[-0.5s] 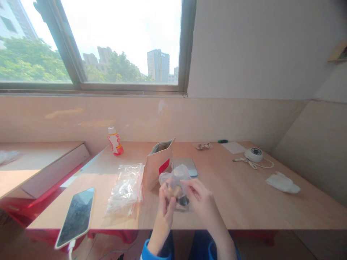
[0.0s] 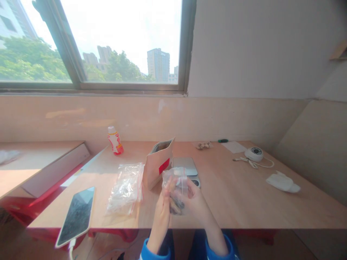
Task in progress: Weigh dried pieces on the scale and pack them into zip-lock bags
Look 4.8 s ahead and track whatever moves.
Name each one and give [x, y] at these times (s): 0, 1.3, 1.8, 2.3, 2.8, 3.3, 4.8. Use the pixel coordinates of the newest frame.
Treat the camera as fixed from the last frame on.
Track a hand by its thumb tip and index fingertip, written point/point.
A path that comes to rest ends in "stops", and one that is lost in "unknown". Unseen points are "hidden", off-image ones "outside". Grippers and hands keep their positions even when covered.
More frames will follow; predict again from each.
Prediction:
clear zip-lock bag: [176, 189] [148, 185] [150, 182] [153, 182] [156, 181] [152, 180] [156, 183]
small bunch of dried slices: hidden [163, 139] [162, 148] hidden hidden hidden hidden
long pale dried slice: hidden [145, 203] [150, 198] hidden hidden hidden [160, 148]
left hand: [168, 189]/[174, 179] [135, 192]/[140, 180] [137, 192]/[142, 177] unknown
right hand: [175, 190]/[173, 180] [167, 142]/[169, 137] [170, 151]/[162, 153] [176, 156]/[170, 155] [162, 187]/[157, 179] [171, 160]/[171, 155] [167, 180]/[163, 176]

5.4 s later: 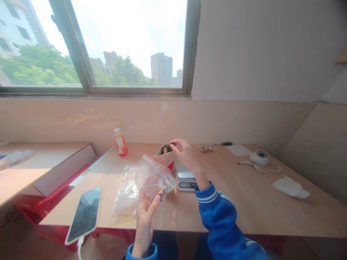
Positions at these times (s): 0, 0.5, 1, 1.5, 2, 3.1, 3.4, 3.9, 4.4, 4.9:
clear zip-lock bag: [156, 178] [157, 178] [164, 183] [170, 177] [136, 173] [147, 173] [163, 189] [167, 199] [134, 199] [136, 186]
tan dried slice with dark rim: [161, 193] [165, 191] [169, 187] [173, 181] [167, 151] hidden hidden hidden hidden hidden
left hand: [158, 194]/[149, 178] [165, 193]/[149, 176] [166, 195]/[158, 180] [163, 195]/[160, 187] [136, 193]/[129, 185] [150, 196]/[141, 184] [142, 197]/[148, 186] [142, 191]/[149, 190] [121, 195]/[122, 194] [131, 180]/[129, 173]
right hand: [172, 145]/[171, 143] [178, 167]/[174, 169] [171, 188]/[168, 186] [176, 183]/[174, 180] [167, 150]/[164, 149] [157, 180]/[158, 162] [172, 193]/[170, 178] [181, 192]/[180, 193] [196, 165]/[194, 163] [202, 157]/[199, 154]

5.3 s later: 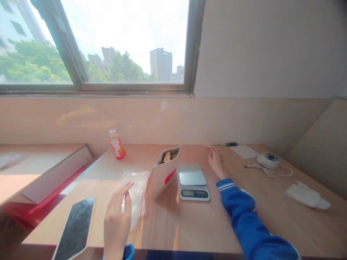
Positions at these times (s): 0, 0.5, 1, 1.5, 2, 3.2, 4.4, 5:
clear zip-lock bag: [215, 152] [216, 187] [203, 221] [186, 208] [191, 217] [196, 219] [190, 219] [161, 211]
left hand: [130, 196]/[133, 185] [187, 198]/[186, 185] [193, 215]/[190, 222] [197, 212]/[190, 218] [188, 208]/[190, 219] unknown
right hand: [211, 153]/[209, 148] [227, 182]/[228, 171] [207, 193]/[208, 188] [190, 208]/[190, 210] [191, 210]/[189, 217] [211, 194]/[210, 189] [188, 209]/[193, 201] [198, 163]/[203, 154]

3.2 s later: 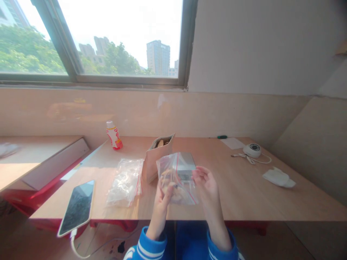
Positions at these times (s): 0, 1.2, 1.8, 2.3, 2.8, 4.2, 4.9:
clear zip-lock bag: [176, 179] [175, 185] [153, 181] [140, 178] [143, 177] stops
small bunch of dried slices: hidden hidden [185, 145] [155, 146] [156, 145] hidden hidden
right hand: [195, 172]/[196, 170] [176, 186]/[181, 180] [185, 147]/[190, 140] [159, 143]/[153, 145] [162, 143]/[156, 147] [161, 142]/[165, 143] [169, 141]/[161, 142]

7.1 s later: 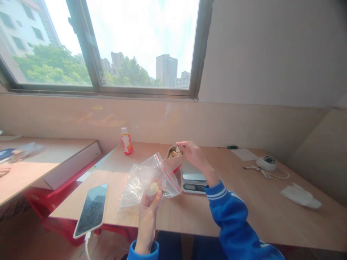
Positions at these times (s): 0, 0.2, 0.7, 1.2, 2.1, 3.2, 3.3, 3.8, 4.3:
clear zip-lock bag: [157, 178] [157, 179] [159, 179] [157, 181] [166, 183] [142, 186] [139, 185] stops
brown paper pouch with red label: [173, 160] [173, 160] [177, 164] [173, 162] [173, 162] [168, 168] [168, 168] [167, 168] [168, 163]
round pale dried slices: [153, 188] [153, 189] [155, 189] [154, 190] [174, 186] [173, 154] [173, 154] hidden hidden
left hand: [161, 191]/[156, 180] [161, 192]/[156, 181] [163, 191]/[158, 180] [149, 193]/[155, 181] [165, 193]/[163, 180] [131, 189]/[136, 186] [129, 185]/[132, 183] [148, 188]/[151, 180] [143, 195]/[151, 185]
right hand: [181, 147]/[177, 145] [184, 147]/[178, 145] [183, 150]/[182, 152] [182, 149]/[176, 150] [173, 187]/[174, 180] [176, 160]/[175, 156] [176, 162]/[176, 157] [176, 165]/[176, 145] [178, 159]/[176, 149]

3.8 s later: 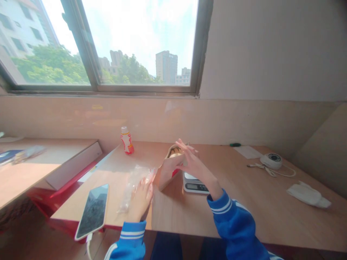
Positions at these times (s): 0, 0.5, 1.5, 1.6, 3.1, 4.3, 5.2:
brown paper pouch with red label: [169, 168] [169, 162] [169, 158] stops
left hand: [149, 188]/[152, 179] [145, 194]/[152, 184] [146, 192]/[151, 182] [146, 192]/[152, 182] [148, 189]/[148, 181] [165, 181]/[166, 177] [167, 173]/[158, 173]
right hand: [178, 164]/[177, 144] [180, 158]/[177, 148] [219, 177]/[216, 173] [225, 181]/[222, 177] [222, 184]/[217, 183] stops

